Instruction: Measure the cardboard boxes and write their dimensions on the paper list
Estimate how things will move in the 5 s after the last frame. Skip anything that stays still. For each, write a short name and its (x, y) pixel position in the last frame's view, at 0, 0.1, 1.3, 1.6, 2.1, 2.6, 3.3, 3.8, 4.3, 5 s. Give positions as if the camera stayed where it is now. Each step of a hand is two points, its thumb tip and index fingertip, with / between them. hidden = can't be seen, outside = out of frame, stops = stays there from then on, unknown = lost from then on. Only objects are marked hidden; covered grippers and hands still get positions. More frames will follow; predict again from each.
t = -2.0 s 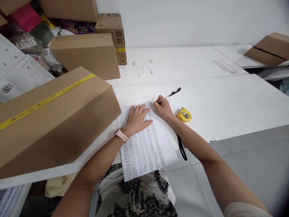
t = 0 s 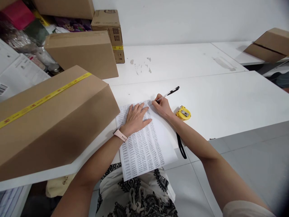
black and white pen: (167, 95) (168, 95) (167, 94) (167, 95) (156, 111) stops
yellow tape measure: (183, 113) (183, 113) (183, 113) (183, 113) (183, 113) (185, 116) outside outside outside outside
cardboard box with yellow tape stripe: (55, 122) (55, 122) (55, 122) (55, 122) (55, 122) (55, 122) (55, 122) (47, 131) (102, 126) (103, 129)
left hand: (151, 119)/(148, 108) (151, 119)/(148, 108) (151, 119)/(148, 108) (151, 119)/(148, 108) (150, 118)/(147, 107) (147, 117)/(147, 106) outside/(62, 200) outside unknown
right hand: (153, 102)/(156, 103) (153, 102)/(157, 103) (154, 102)/(157, 103) (154, 102)/(157, 103) (163, 98)/(155, 93) (180, 116)/(180, 112) outside/(43, 212) (95, 120)/(94, 90) (145, 124)/(142, 108) unknown

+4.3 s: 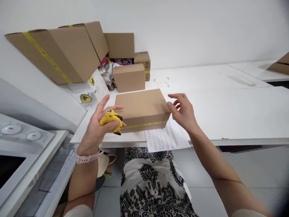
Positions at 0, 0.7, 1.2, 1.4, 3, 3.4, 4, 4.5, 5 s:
yellow tape measure: (112, 122) (146, 136) (135, 122) (115, 106) (106, 103) (106, 104) (107, 103) (107, 104) (104, 104)
left hand: (121, 121)/(110, 95) (142, 140)/(150, 123) (140, 124)/(136, 115) (124, 110)/(120, 105) (109, 102)/(110, 105) unknown
right hand: (167, 103)/(166, 98) (154, 133)/(158, 129) (154, 114)/(157, 117) (168, 96)/(171, 102) (162, 99)/(167, 102) (163, 98)/(167, 103) (163, 98)/(167, 102) (162, 98)/(167, 102) (168, 93)/(172, 98)

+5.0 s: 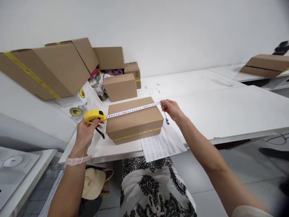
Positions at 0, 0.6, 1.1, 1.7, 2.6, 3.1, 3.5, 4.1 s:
yellow tape measure: (95, 117) (158, 124) (153, 136) (148, 145) (141, 148) (139, 132) (139, 127) (148, 150)
cardboard box with yellow tape stripe: (135, 120) (135, 120) (135, 120) (128, 113) (121, 120) stops
left hand: (101, 118)/(98, 116) (149, 142)/(146, 135) (157, 129)/(151, 123) (144, 130)/(146, 136) (138, 130)/(139, 135) (137, 118)/(138, 121) (134, 114)/(136, 115) (142, 131)/(138, 127)
right hand: (159, 100)/(163, 104) (130, 100)/(135, 100) (141, 99)/(145, 98) (148, 93)/(146, 93) (147, 97)/(145, 101) (122, 97)/(122, 99) (124, 102)/(128, 108) (125, 97)/(128, 99)

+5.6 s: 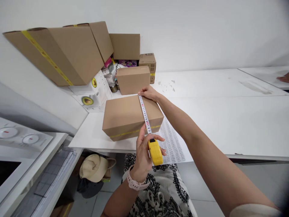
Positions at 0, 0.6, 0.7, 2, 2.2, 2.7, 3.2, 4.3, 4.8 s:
yellow tape measure: (155, 152) (156, 154) (156, 155) (158, 156) (158, 156) (103, 164) (104, 142) (154, 138) (156, 144)
cardboard box with yellow tape stripe: (132, 116) (132, 116) (132, 116) (132, 116) (132, 116) (132, 116) (146, 115) (148, 108) (148, 108)
left hand: (154, 132)/(147, 123) (154, 133)/(147, 123) (154, 134)/(147, 123) (154, 134)/(147, 124) (155, 134)/(147, 124) (98, 150)/(92, 144) (105, 128)/(101, 119) (158, 121)/(155, 117) (161, 127)/(156, 119)
right hand: (138, 94)/(140, 95) (138, 95)/(141, 96) (138, 95)/(141, 96) (139, 95)/(141, 95) (139, 96)/(141, 96) (166, 104)/(162, 103) (174, 112)/(173, 100) (151, 85)/(153, 92) (150, 85)/(151, 91)

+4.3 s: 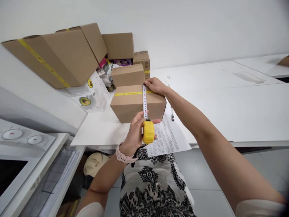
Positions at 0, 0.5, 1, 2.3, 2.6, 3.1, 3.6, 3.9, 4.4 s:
black and white pen: (172, 113) (172, 113) (172, 113) (173, 112) (182, 99) (176, 101) stops
yellow tape measure: (149, 131) (150, 136) (153, 138) hidden (150, 124) (146, 118) stops
cardboard box with yellow tape stripe: (138, 102) (138, 102) (138, 102) hidden (124, 99) stops
left hand: (148, 115)/(147, 112) (151, 120)/(148, 113) (153, 121)/(149, 113) unknown
right hand: (143, 82)/(146, 89) (142, 82)/(144, 88) (142, 80)/(143, 83) (172, 108)/(172, 105) (177, 99)/(173, 98) (171, 96)/(166, 102) (164, 104)/(169, 106) (166, 106)/(170, 107) (166, 107)/(170, 107)

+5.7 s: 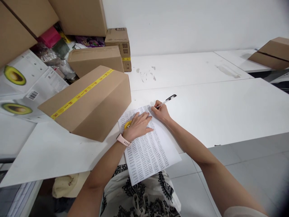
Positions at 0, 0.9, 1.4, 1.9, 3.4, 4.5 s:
black and white pen: (165, 101) (166, 101) (167, 102) (166, 101) (166, 101) (171, 104)
right hand: (153, 108)/(156, 109) (154, 108)/(157, 109) (154, 108)/(157, 108) (154, 108)/(157, 109) (154, 108)/(158, 108) (156, 103)/(159, 105)

